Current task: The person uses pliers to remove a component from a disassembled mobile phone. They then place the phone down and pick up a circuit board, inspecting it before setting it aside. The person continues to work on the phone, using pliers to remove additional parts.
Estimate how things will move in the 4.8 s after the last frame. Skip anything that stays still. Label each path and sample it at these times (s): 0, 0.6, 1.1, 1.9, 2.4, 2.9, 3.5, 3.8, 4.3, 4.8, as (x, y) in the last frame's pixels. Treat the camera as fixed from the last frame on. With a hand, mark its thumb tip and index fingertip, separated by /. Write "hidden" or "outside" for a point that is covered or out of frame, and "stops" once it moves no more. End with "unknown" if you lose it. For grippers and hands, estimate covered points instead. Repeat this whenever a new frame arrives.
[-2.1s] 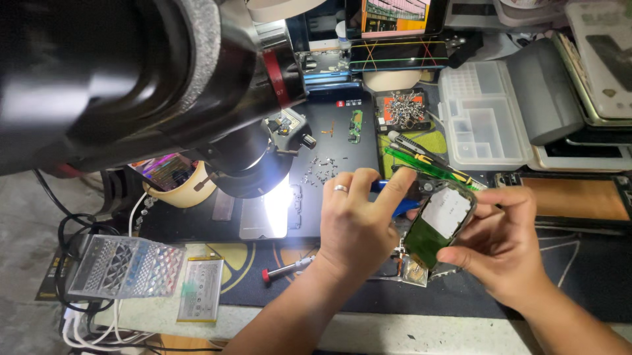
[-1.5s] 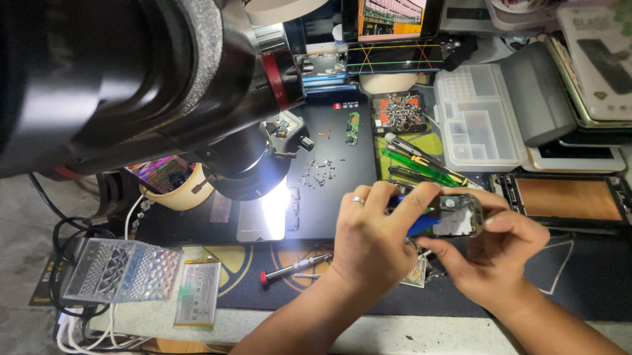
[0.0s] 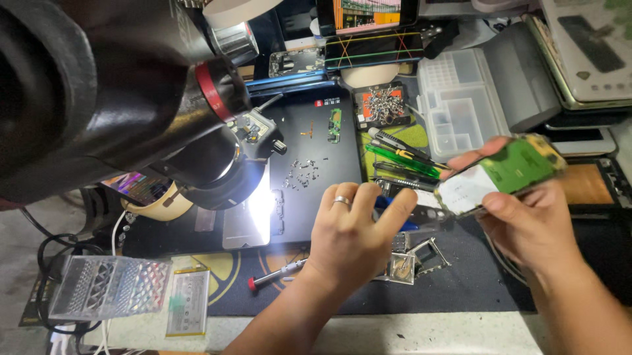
blue-handled cutting pliers: (407, 214) (376, 193) (393, 203) (404, 224) (385, 204) (372, 195) (419, 253) (415, 242) (387, 205) (352, 180)
green and white phone circuit board: (499, 177) (458, 220) (430, 229) (457, 173) (485, 191) (403, 221) (431, 238) (467, 192) (484, 180) (423, 193)
gray phone housing frame: (501, 180) (461, 221) (434, 232) (465, 177) (487, 194) (408, 223) (437, 238) (470, 195) (486, 183) (423, 196)
left hand: (385, 213)/(409, 192) (359, 195)/(378, 169) (378, 209)/(389, 179) (378, 225)/(389, 215) (363, 208)/(367, 203) (353, 195)/(356, 188) (410, 246)/(398, 222) (401, 218)/(398, 214) (363, 204)/(367, 205) (330, 187)/(334, 177)
right hand: (491, 198)/(488, 150) (513, 184)/(480, 133) (439, 255)/(430, 184) (476, 187)/(526, 128) (462, 218)/(511, 168) (421, 253)/(422, 242) (434, 239)/(409, 218) (491, 197)/(475, 136) (484, 210)/(520, 153) (463, 228)/(462, 182)

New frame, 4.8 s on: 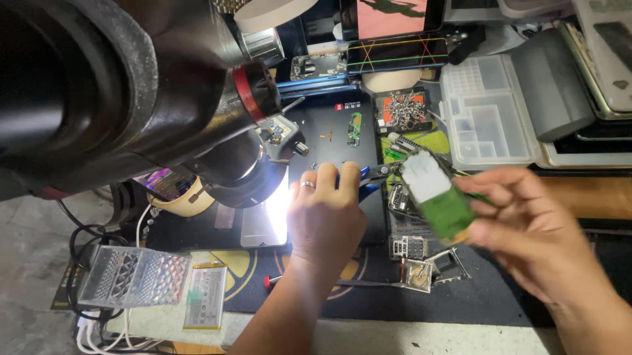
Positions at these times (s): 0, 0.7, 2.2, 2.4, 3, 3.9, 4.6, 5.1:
blue-handled cutting pliers: (367, 181) (442, 255) (409, 215) (420, 235) (380, 213) (370, 204) (429, 250) (443, 262)
green and white phone circuit board: (438, 197) (451, 225) (461, 233) (463, 248) (402, 213) (399, 186) (437, 222) (451, 221)
gray phone housing frame: (438, 200) (458, 224) (470, 231) (474, 245) (500, 205) (431, 245) stops
left hand: (344, 188)/(350, 178) (422, 230)/(422, 223) (388, 222)/(400, 200) (403, 242)/(418, 220) (385, 223)/(393, 205) (379, 211)/(387, 204) (414, 222)/(418, 213) (427, 228)/(431, 230)
right hand: (479, 235)/(480, 188) (489, 213)/(461, 172) (432, 254)/(442, 204) (426, 280)/(432, 223) (485, 209)/(459, 186) (439, 242)/(435, 208) (463, 226)/(446, 195) (465, 216)/(438, 189)

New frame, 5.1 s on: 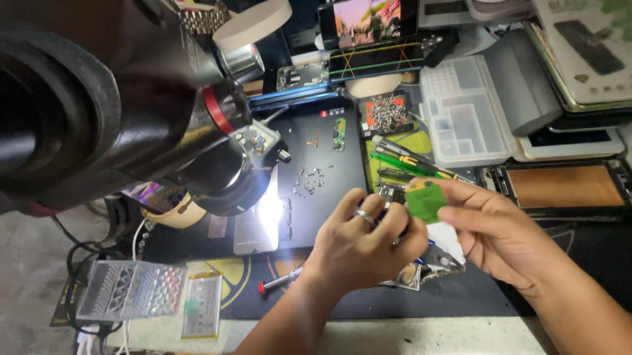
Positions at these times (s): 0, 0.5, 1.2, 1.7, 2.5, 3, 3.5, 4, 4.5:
blue-handled cutting pliers: (425, 256) (384, 202) (380, 202) (388, 229) (384, 218) (387, 216) (369, 207) (367, 205) (364, 223)
green and white phone circuit board: (434, 217) (475, 186) (433, 217) (449, 219) (477, 191) (466, 199) (461, 208) (463, 199) (448, 186)
left hand: (408, 224)/(411, 226) (374, 189)/(367, 188) (361, 210)/(370, 189) (370, 241)/(385, 223) (372, 214)/(376, 203) (380, 217)/(392, 198) (347, 209)/(360, 181) (354, 218)/(364, 171) (359, 230)/(372, 200)
right hand: (447, 211)/(421, 186) (483, 182)/(481, 146) (427, 250)/(414, 216) (455, 231)/(433, 200) (453, 201)/(445, 186) (438, 222)/(435, 205) (434, 227)/(430, 208) (468, 187)/(433, 186) (456, 201)/(447, 158)

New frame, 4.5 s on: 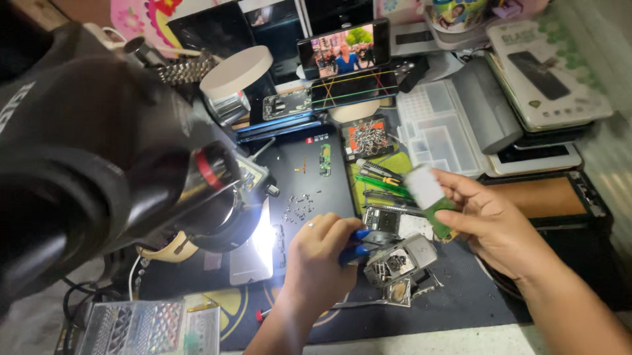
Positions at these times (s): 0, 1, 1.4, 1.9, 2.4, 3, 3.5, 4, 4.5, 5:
blue-handled cutting pliers: (355, 246) (344, 216) (343, 210) (354, 215) (368, 226) (395, 240) (398, 247) (370, 238) (349, 236) (388, 277)
green and white phone circuit board: (433, 202) (422, 211) (414, 165) (439, 188) (440, 202) (424, 219) (430, 219) (439, 194) (434, 192) (434, 188)
small dark green antenna cover: hidden hidden hidden (465, 171) (440, 171) (417, 196) (423, 196) (439, 164) (432, 166) (437, 159)
left hand: (352, 252)/(361, 224) (360, 235)/(342, 229) (353, 228)/(347, 214) (354, 248)/(354, 217) (367, 245)/(371, 230) (391, 259)/(397, 251) (395, 265)/(400, 255) (371, 259)/(373, 240) (362, 249)/(353, 231) (398, 277)/(415, 252)
right hand: (441, 217)/(429, 176) (439, 214)/(428, 201) (450, 213)/(420, 161) (451, 188)/(445, 186) (432, 186)/(421, 179) (405, 224)/(406, 202) (411, 231)/(412, 207) (447, 164)/(428, 176) (494, 148)/(408, 171) (497, 148)/(413, 162)

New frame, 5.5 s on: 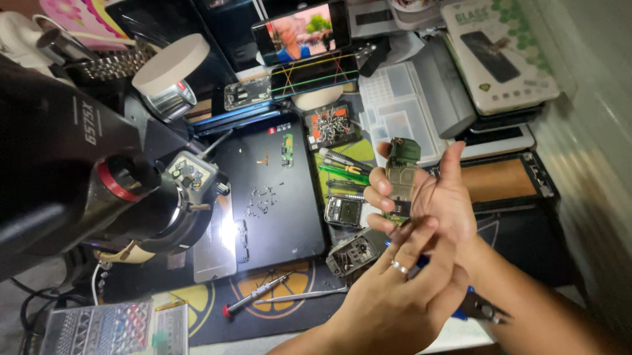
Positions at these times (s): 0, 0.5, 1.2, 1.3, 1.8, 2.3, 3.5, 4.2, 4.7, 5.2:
blue-handled cutting pliers: (456, 301) (451, 304) (301, 215) (300, 214) (302, 216) (306, 213) (239, 257) stops
green and white phone circuit board: (400, 180) (396, 186) (388, 188) (389, 190) (395, 191) (390, 197) (356, 217) (400, 193) (395, 190) (383, 196)
small dark green antenna cover: (405, 151) (402, 157) (389, 160) (389, 161) (392, 164) (383, 171) (336, 203) (343, 243) hidden hidden
left hand: (448, 291)/(446, 270) (438, 295)/(443, 279) (327, 224)/(307, 184) (323, 227)/(304, 199) (315, 229)/(300, 226) (310, 235)/(304, 231) (343, 234)/(333, 204) (341, 252)/(341, 234) (345, 251)/(342, 246) (380, 252)/(370, 235)
right hand: (464, 140)/(378, 152) (472, 142)/(374, 157) (409, 154)/(364, 160) (410, 155)/(365, 162) (411, 155)/(366, 165) (404, 165)/(358, 172) (362, 239)/(344, 205) (408, 160)/(377, 177) (402, 158)/(369, 173) (394, 166)/(356, 169)

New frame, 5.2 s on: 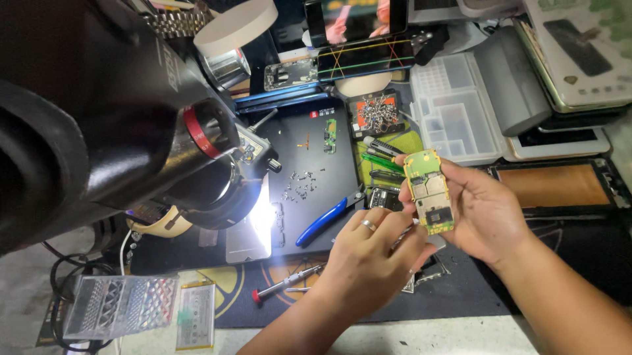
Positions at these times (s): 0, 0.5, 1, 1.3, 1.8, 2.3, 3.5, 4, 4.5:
green and white phone circuit board: (430, 192) (424, 189) (414, 179) (411, 179) (411, 178) (419, 188) (297, 138) (251, 245) (198, 324)
left hand: (431, 250)/(423, 230) (418, 238)/(413, 222) (383, 208)/(372, 213) (376, 204)/(366, 211) (378, 205)/(366, 212) (395, 226)/(405, 206) (306, 165)/(304, 161) (250, 282)/(230, 280) (207, 352)/(186, 353)
right hand: (447, 161)/(401, 162) (449, 159)/(410, 151) (451, 157)/(428, 161) (470, 147)/(427, 159) (468, 146)/(428, 156) (446, 158)/(427, 160) (437, 161)/(437, 171) (451, 150)/(447, 147) (442, 161)/(440, 183)

